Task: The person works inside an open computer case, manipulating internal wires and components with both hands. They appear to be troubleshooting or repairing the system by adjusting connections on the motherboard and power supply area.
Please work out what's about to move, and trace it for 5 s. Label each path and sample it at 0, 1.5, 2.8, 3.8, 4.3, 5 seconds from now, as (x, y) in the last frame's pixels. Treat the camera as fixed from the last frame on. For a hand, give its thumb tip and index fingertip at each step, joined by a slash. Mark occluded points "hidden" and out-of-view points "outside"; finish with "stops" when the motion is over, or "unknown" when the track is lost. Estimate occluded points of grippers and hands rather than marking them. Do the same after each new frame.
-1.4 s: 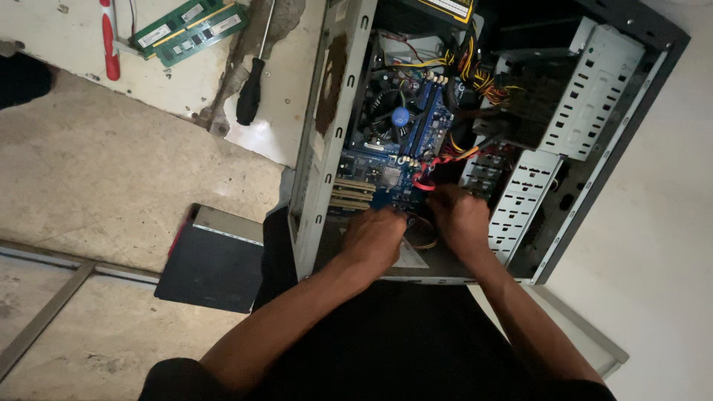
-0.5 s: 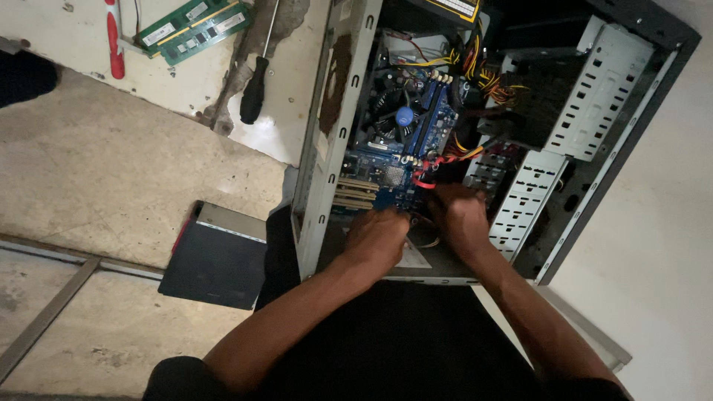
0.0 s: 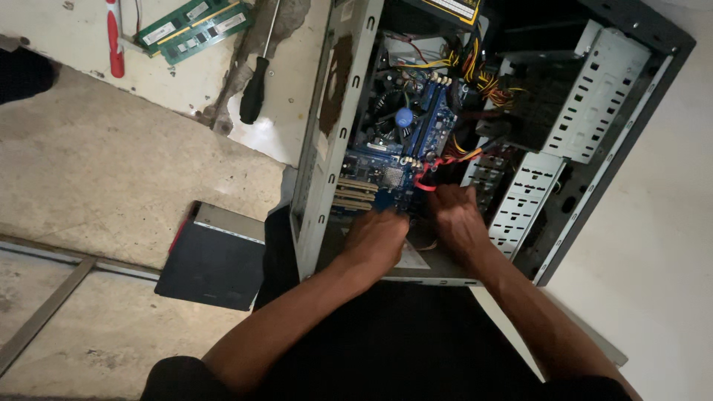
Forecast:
left hand: (409, 240)/(398, 235) (405, 243)/(397, 236) (421, 230)/(402, 221) (399, 238)/(395, 238) (402, 240)/(398, 235) (412, 244)/(404, 229)
right hand: (432, 209)/(430, 202) (426, 207)/(424, 203) (448, 247)/(427, 243) (443, 211)/(438, 198) (438, 208)/(440, 201) (434, 196)/(437, 201)

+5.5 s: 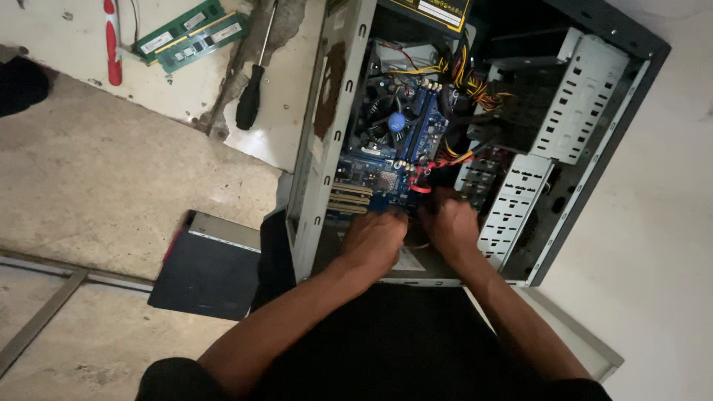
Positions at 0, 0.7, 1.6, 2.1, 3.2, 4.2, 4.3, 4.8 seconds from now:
thin multicolored wire bundle with small connectors: (417, 237) (417, 237) (415, 234) (424, 231) (434, 233) stops
left hand: (407, 239)/(400, 232) (402, 243)/(396, 233) (395, 255)/(396, 229) (413, 222)/(415, 215) (434, 217)/(430, 210) stops
right hand: (422, 207)/(433, 204) (428, 211)/(430, 201) (428, 209)/(429, 205) (433, 218)/(433, 210) (445, 224)/(442, 213) (438, 224)/(439, 215) (439, 221)/(440, 213) (441, 222)/(444, 220)

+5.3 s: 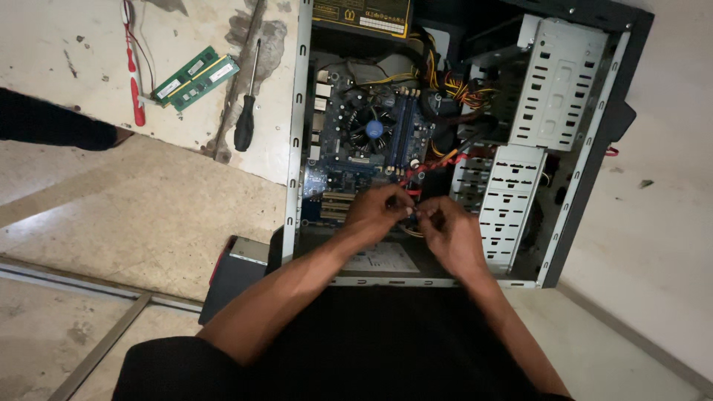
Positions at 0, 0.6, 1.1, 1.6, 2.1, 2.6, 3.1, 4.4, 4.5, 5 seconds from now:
left hand: (410, 211)/(413, 203) (405, 213)/(408, 208) (402, 216)/(402, 211) (412, 246)/(414, 231) (402, 250)/(401, 245) (419, 256)/(405, 260) (428, 259)/(416, 264) (416, 252)/(409, 266) (421, 249)/(413, 268) (425, 252)/(410, 266)
right hand: (419, 216)/(420, 209) (418, 218)/(419, 213) (404, 217)/(408, 212) (424, 208)/(425, 212) (422, 195)/(427, 214) (424, 205)/(423, 215) (424, 197)/(425, 208) (414, 199)/(422, 201) (411, 199)/(421, 201) (410, 209)/(424, 203)

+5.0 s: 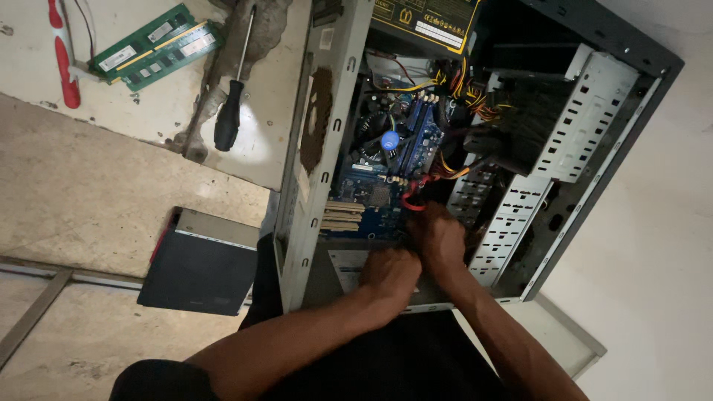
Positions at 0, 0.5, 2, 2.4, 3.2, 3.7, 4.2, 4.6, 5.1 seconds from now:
left hand: (426, 271)/(408, 283) (420, 264)/(415, 277) (414, 266)/(404, 282) (418, 270)/(407, 276) (417, 275)/(410, 283) (421, 274)/(411, 277) (421, 276)/(403, 284) (416, 283)/(404, 280) (425, 275)/(411, 283)

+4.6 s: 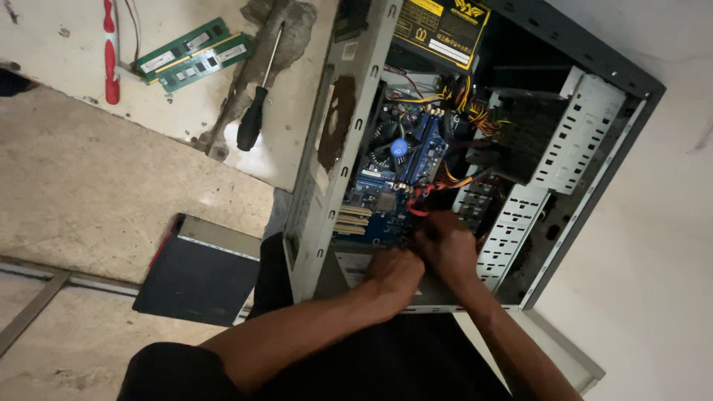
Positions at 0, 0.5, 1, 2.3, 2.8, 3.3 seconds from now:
left hand: (419, 286)/(408, 283) (429, 277)/(415, 285) (424, 275)/(410, 285) (428, 275)/(413, 286) (423, 271)/(412, 281) (429, 273)/(413, 284)

